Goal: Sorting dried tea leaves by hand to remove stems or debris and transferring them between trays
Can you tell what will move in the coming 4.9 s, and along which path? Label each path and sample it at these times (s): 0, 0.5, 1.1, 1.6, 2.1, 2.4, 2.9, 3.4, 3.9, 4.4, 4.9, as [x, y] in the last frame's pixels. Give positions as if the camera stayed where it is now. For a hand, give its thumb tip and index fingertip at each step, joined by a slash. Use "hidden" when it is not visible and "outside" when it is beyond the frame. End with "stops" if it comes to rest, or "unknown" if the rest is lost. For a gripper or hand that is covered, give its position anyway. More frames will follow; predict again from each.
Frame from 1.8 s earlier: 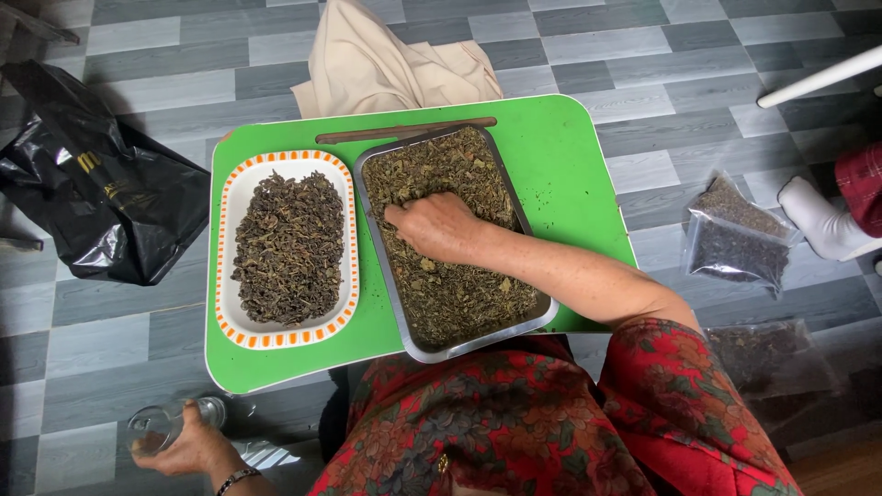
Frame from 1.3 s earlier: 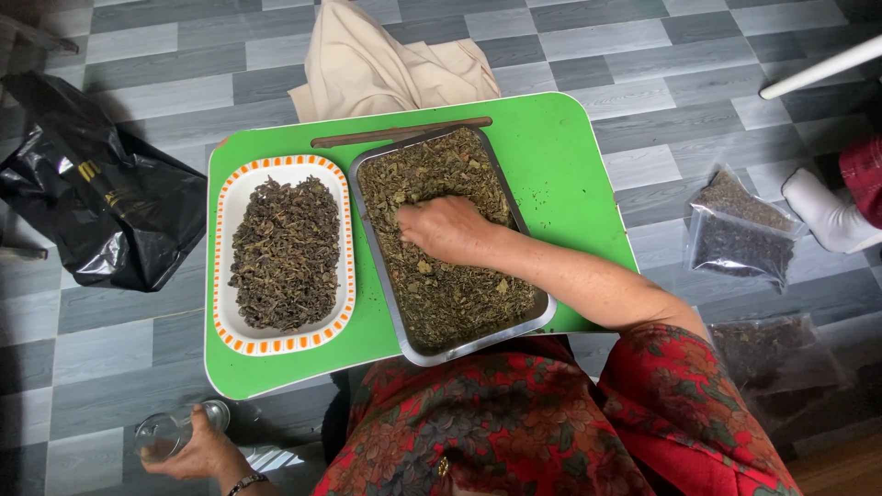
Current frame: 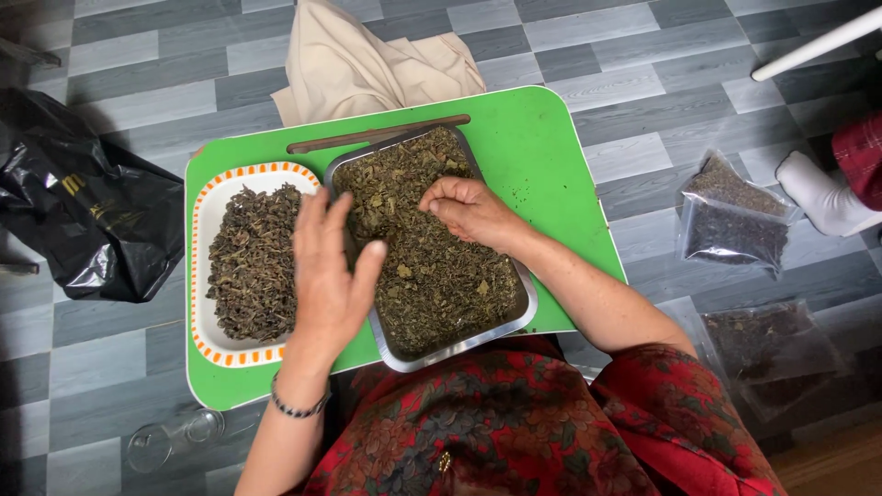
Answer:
left hand: [377, 241]/[349, 197] [409, 219]/[372, 183] [376, 217]/[387, 199] [415, 256]/[427, 259] [423, 269]/[430, 261] [430, 271]/[430, 259] [428, 263]/[427, 262] [416, 254]/[422, 248] [406, 247]/[417, 246] [392, 236]/[416, 216] [371, 228]/[411, 211]
right hand: [436, 204]/[425, 208] [429, 206]/[423, 210] [447, 236]/[436, 243] [442, 242]/[440, 249] [443, 246]/[443, 249] [441, 244]/[440, 250] [441, 241]/[439, 249] [440, 232]/[433, 232] [436, 235]/[429, 234] [451, 219]/[446, 217] [452, 220]/[447, 220]

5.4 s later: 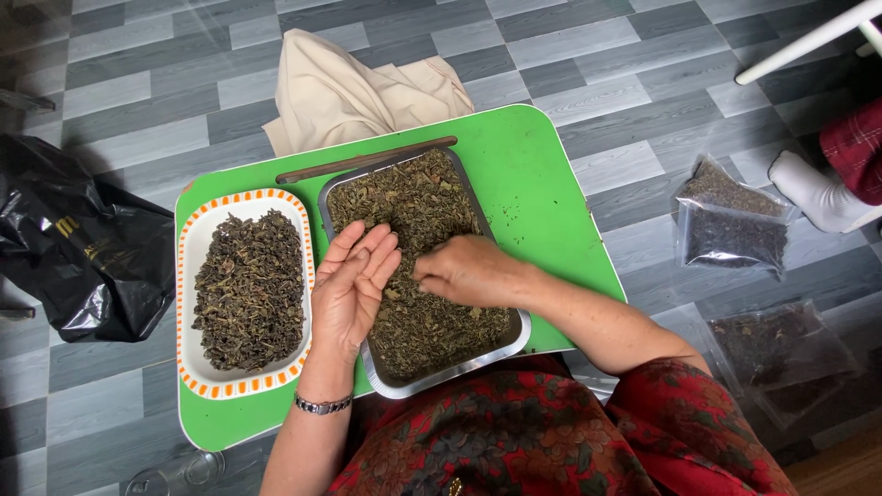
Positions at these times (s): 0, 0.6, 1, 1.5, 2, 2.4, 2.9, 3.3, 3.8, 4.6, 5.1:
left hand: [366, 257]/[363, 224] [367, 258]/[364, 229] [367, 256]/[366, 228] [367, 255]/[366, 228] [365, 255]/[365, 230] [365, 254]/[364, 229] [364, 254]/[364, 229] [365, 253]/[364, 229] [364, 255]/[363, 229] [366, 256]/[367, 232] [411, 277]/[408, 267]
right hand: [425, 285]/[411, 285] [427, 266]/[423, 269] [428, 283]/[422, 285] [421, 285]/[416, 285] [419, 276]/[415, 281] [426, 254]/[418, 260] [422, 294]/[407, 294] [421, 298]/[415, 295] [416, 293]/[419, 300] [429, 289]/[420, 295] [435, 249]/[429, 254]

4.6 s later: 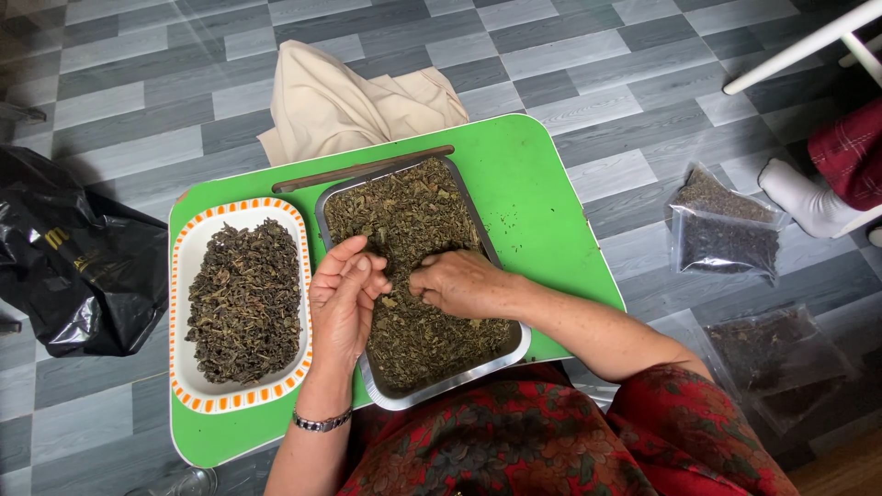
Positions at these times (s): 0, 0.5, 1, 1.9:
left hand: [363, 263]/[363, 239] [408, 283]/[405, 273] [419, 307]/[421, 303] [393, 253]/[392, 247]
right hand: [426, 295]/[417, 302] [432, 256]/[426, 260] [443, 239]/[435, 236] [429, 237]/[442, 244]

